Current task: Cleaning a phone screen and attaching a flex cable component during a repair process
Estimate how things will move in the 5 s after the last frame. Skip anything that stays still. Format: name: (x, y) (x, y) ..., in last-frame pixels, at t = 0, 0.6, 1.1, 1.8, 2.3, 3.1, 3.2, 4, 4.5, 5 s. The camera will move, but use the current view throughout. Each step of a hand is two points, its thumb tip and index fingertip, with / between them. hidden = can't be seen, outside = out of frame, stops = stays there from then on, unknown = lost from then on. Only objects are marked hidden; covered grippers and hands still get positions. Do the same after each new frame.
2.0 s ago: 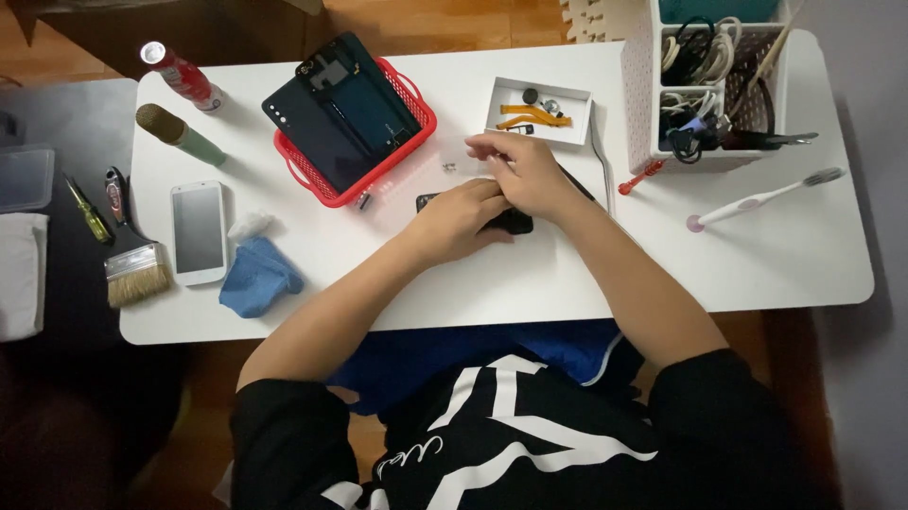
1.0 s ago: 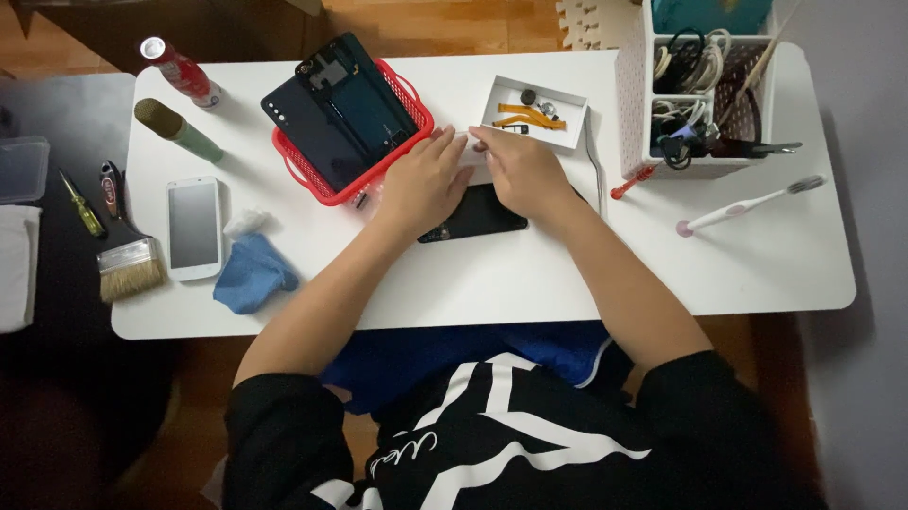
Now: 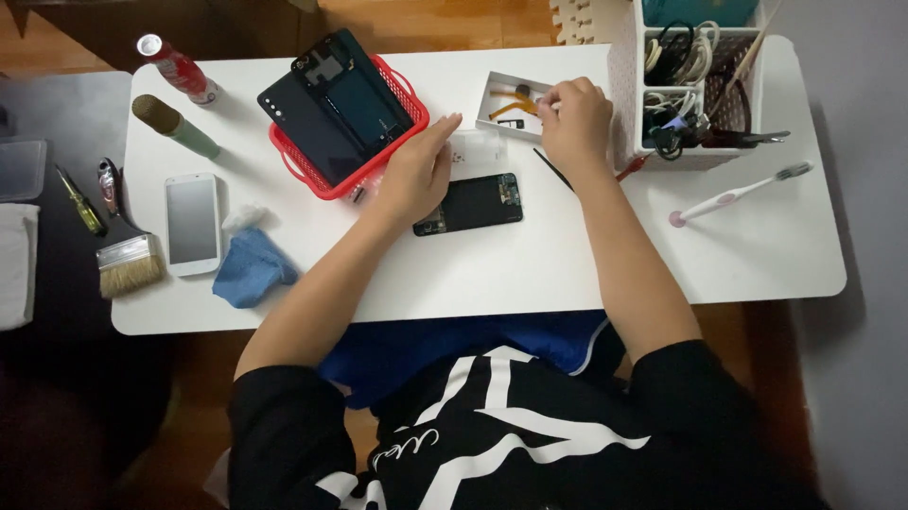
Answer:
orange flex cable: (516, 105) (477, 138) (481, 133) (459, 200) (467, 194) stops
left hand: (448, 147)/(458, 118) (454, 132)/(453, 113) (459, 145)/(460, 127) (440, 231)/(428, 203) (456, 265)/(429, 226) (468, 248)/(435, 212) (469, 245)/(437, 210) (470, 231)/(439, 219) (466, 232)/(435, 209) (461, 230)/(435, 209)
right hand: (544, 103)/(546, 108) (487, 135)/(498, 126) (504, 120)/(494, 109) (460, 195)/(461, 194) (451, 188)/(456, 196) (453, 190)/(459, 200) (453, 190)/(461, 201) (498, 135)/(503, 147) (502, 173)/(506, 170) (502, 174)/(506, 170)

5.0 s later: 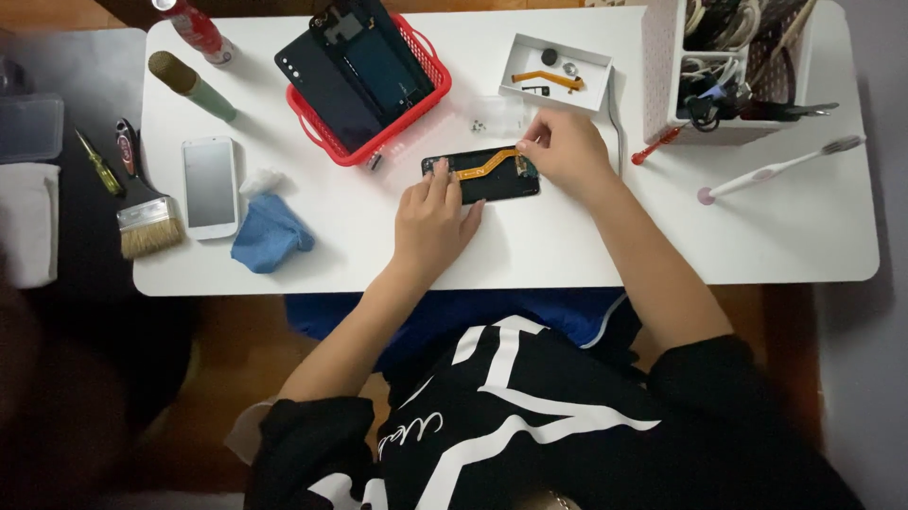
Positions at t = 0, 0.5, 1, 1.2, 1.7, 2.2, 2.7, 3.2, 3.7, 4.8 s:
orange flex cable: (548, 76) (548, 76) (548, 76) (548, 76) (548, 76) (548, 76) (548, 76) (524, 76) hidden (474, 174)
left hand: (480, 201)/(454, 179) (479, 201)/(455, 172) (473, 200)/(457, 174) (472, 201)/(456, 173) (469, 197)/(456, 174) (460, 197)/(454, 176) (465, 193)/(462, 184) (468, 199)/(458, 174) (461, 193)/(458, 174) (452, 199)/(453, 179)
right hand: (524, 145)/(528, 141) (524, 145)/(530, 146) (524, 147)/(530, 146) (525, 146)/(530, 146) (525, 147)/(531, 145) (525, 147)/(530, 146) (523, 146)/(529, 145) (540, 66)/(522, 62) (527, 78)/(520, 79) (477, 178)/(473, 162)

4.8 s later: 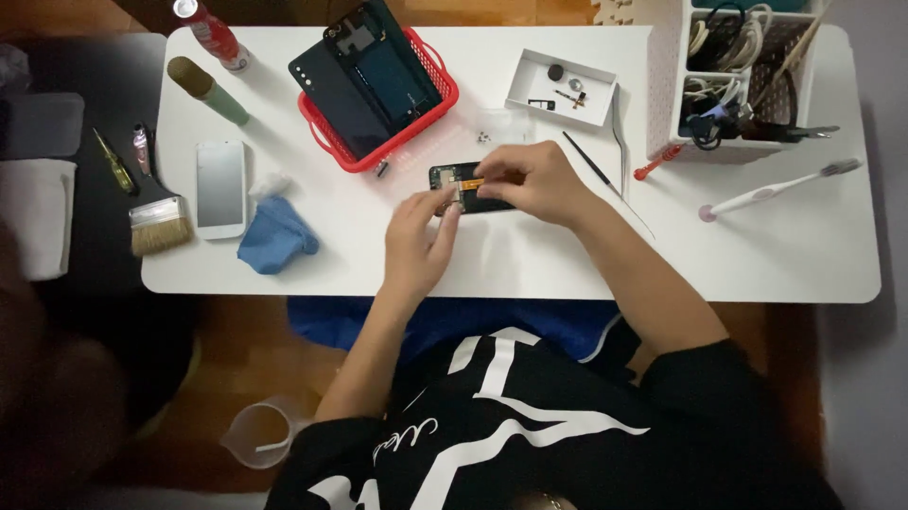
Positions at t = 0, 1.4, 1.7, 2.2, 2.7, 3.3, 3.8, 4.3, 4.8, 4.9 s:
left hand: (455, 208)/(456, 188) (448, 226)/(447, 202) (448, 226)/(448, 203) (463, 233)/(458, 202) (462, 229)/(450, 195) (472, 238)/(460, 198) (476, 237)/(457, 201) (470, 237)/(455, 200) (465, 230)/(450, 195) (463, 230)/(450, 194)
right hand: (480, 188)/(477, 173) (466, 194)/(461, 195) (469, 195)/(464, 197) (475, 204)/(469, 203) (463, 197)/(467, 204) (485, 205)/(472, 203) (480, 197)/(472, 188) (483, 202)/(472, 187) (484, 188)/(480, 189) (486, 186)/(481, 186)

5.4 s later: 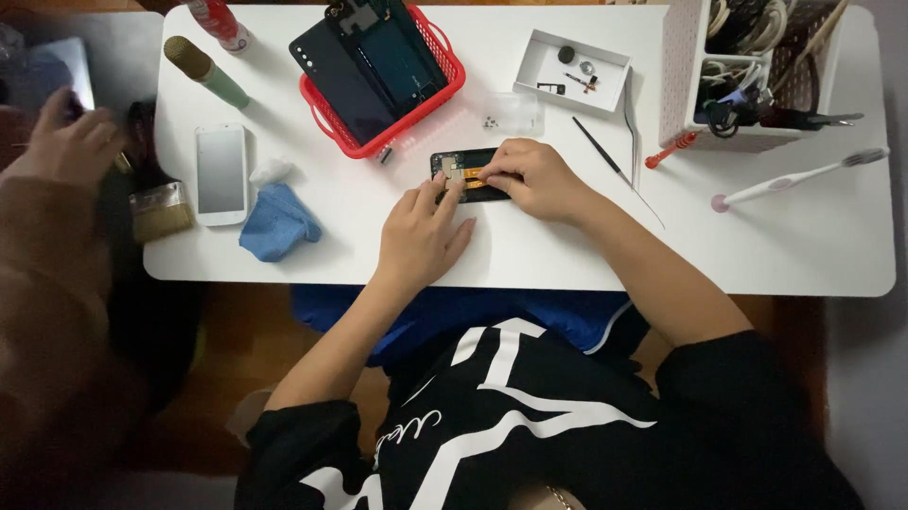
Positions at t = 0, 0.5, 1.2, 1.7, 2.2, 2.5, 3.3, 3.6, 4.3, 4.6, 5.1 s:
orange flex cable: (480, 183) (479, 183) (503, 174) stops
right hand: (487, 175)/(481, 175) (486, 176)/(481, 176) (536, 138)/(534, 136) (532, 155)/(538, 149) (524, 149)/(536, 137) (523, 155)/(531, 142) (525, 155)/(530, 142) (526, 154)/(529, 141) (526, 147)/(529, 139) stops

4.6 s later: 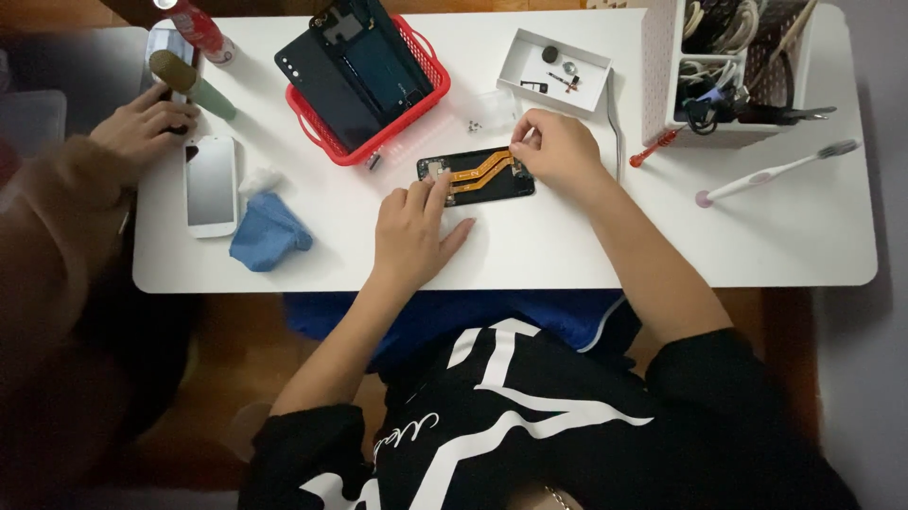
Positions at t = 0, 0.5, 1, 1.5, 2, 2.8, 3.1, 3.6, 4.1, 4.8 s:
opened black phone chassis: (475, 177) (474, 176) (474, 176) (476, 175) (475, 176) (475, 176) (475, 177) (475, 177) (508, 174) (510, 170)
orange flex cable: (490, 176) (489, 175) (487, 175) (489, 175) (490, 175) (483, 179) (483, 179) (484, 179) (525, 169) (525, 169)
left hand: (468, 219)/(448, 175) (469, 217)/(450, 179) (465, 214)/(452, 174) (465, 210)/(450, 176) (463, 209)/(449, 178) (462, 212)/(449, 184) (457, 212)/(448, 183) (448, 204)/(445, 183) (471, 204)/(476, 179) (474, 120)/(484, 111)
right hand: (515, 148)/(515, 142) (517, 148)/(520, 145) (520, 145)/(521, 142) (519, 145)/(521, 141) (516, 146)/(521, 142) (514, 143)/(521, 141) (515, 143)/(520, 140) (518, 141)/(522, 137) (534, 106)/(532, 111) (588, 80)/(579, 67)

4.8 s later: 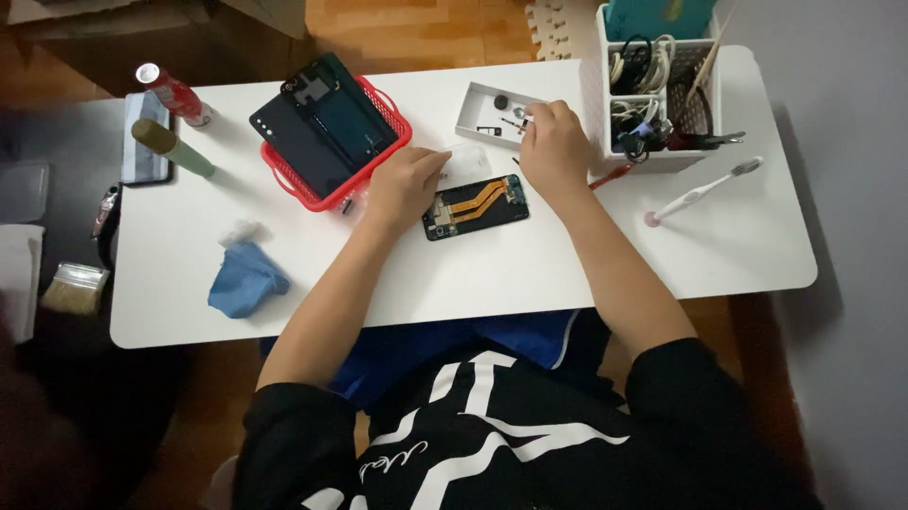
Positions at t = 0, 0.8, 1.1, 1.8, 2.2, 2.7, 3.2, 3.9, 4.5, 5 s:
small thin dark flex component: (514, 123) (524, 113) (523, 117) (518, 125) (514, 122) (514, 116) (452, 176) (459, 190) (443, 198) (440, 198)
left hand: (439, 165)/(447, 157) (444, 164)/(450, 158) (444, 165)/(450, 158) (442, 166)/(449, 159) (444, 165)/(450, 160) (444, 164)/(450, 155) (432, 173)/(443, 163) (434, 240)/(430, 202) stops
right hand: (536, 124)/(527, 114) (533, 130)/(518, 129) (534, 123)/(520, 115) (526, 122)/(517, 120) (507, 136)/(518, 133) (528, 118)/(530, 123) (463, 172)/(463, 172) (450, 169)/(454, 172) (446, 193)/(452, 194) (446, 202)/(450, 199)

